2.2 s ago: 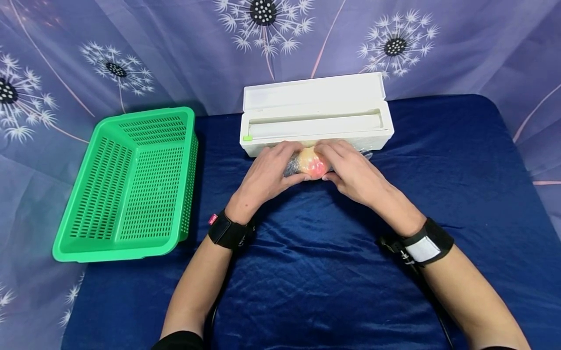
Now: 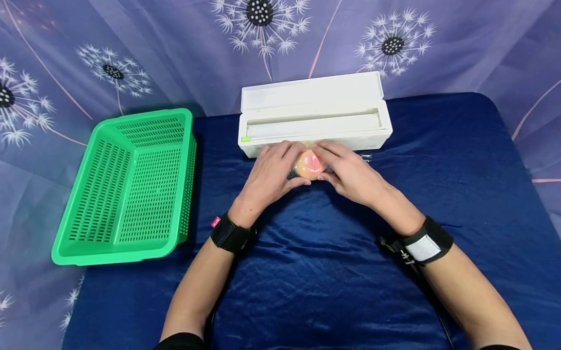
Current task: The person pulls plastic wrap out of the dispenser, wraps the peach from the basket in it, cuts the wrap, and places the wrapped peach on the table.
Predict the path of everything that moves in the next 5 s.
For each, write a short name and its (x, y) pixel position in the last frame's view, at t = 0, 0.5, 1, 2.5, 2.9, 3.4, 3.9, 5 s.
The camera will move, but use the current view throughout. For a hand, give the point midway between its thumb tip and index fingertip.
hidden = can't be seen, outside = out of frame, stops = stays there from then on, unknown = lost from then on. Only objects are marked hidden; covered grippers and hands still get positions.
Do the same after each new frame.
left hand: (310, 167) (311, 166) (311, 165) (309, 162) (309, 163) (311, 164) (305, 159) (256, 139)
right hand: (319, 161) (319, 162) (318, 166) (321, 161) (320, 161) (321, 162) (321, 163) (331, 150)

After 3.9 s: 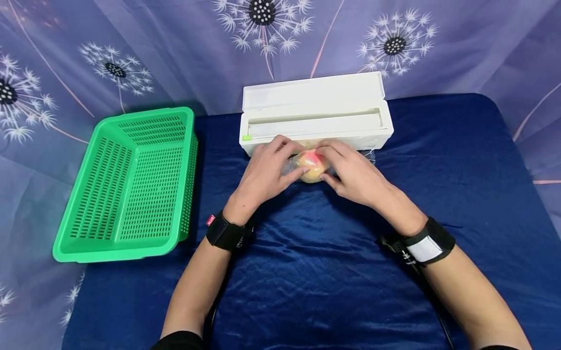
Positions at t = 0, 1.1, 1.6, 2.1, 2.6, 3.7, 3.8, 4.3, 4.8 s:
left hand: (307, 159) (257, 138) (257, 140) (257, 139) (259, 140) stops
right hand: (322, 163) (333, 149) (369, 128) (382, 129) stops

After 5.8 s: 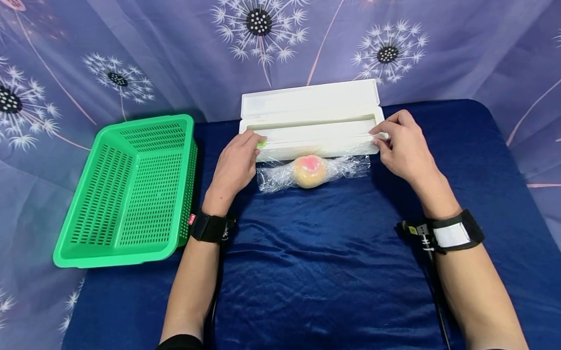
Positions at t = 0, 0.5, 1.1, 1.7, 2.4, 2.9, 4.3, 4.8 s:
small green slide cutter: (261, 145) (264, 144) (273, 143) (281, 143) (291, 142) (297, 141) (310, 140) (314, 140)
left hand: (264, 145) (269, 144) (276, 144) (285, 143) (295, 142) (302, 142) (313, 140) (317, 139)

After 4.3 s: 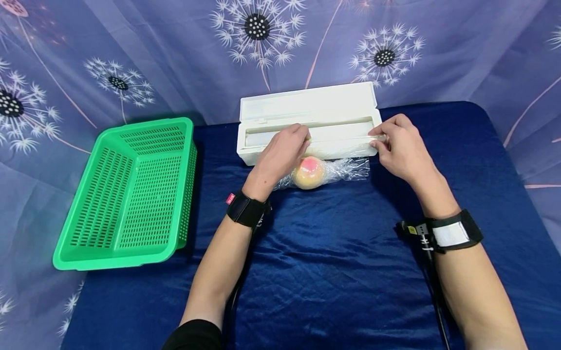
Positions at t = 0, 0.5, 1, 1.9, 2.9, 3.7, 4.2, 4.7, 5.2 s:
small green slide cutter: (309, 142) (312, 142) (318, 142) (333, 139) (346, 139) hidden hidden hidden hidden
left hand: (311, 142) (315, 141) (320, 141) (335, 141) (349, 138) (357, 134) (366, 134) (373, 131) (377, 133)

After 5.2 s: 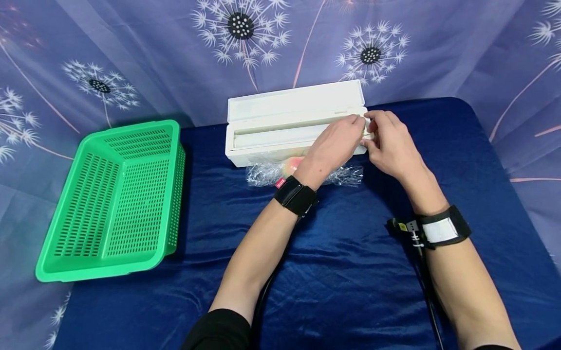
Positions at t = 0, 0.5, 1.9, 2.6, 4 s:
yellow-pink peach: (295, 165) (295, 165) (295, 165) (305, 171) (302, 173)
clear plastic wrap sheet: (336, 177) (336, 177) (336, 177) (315, 172) (312, 172)
left hand: (364, 132) (366, 132) (362, 149) (313, 172) (305, 174)

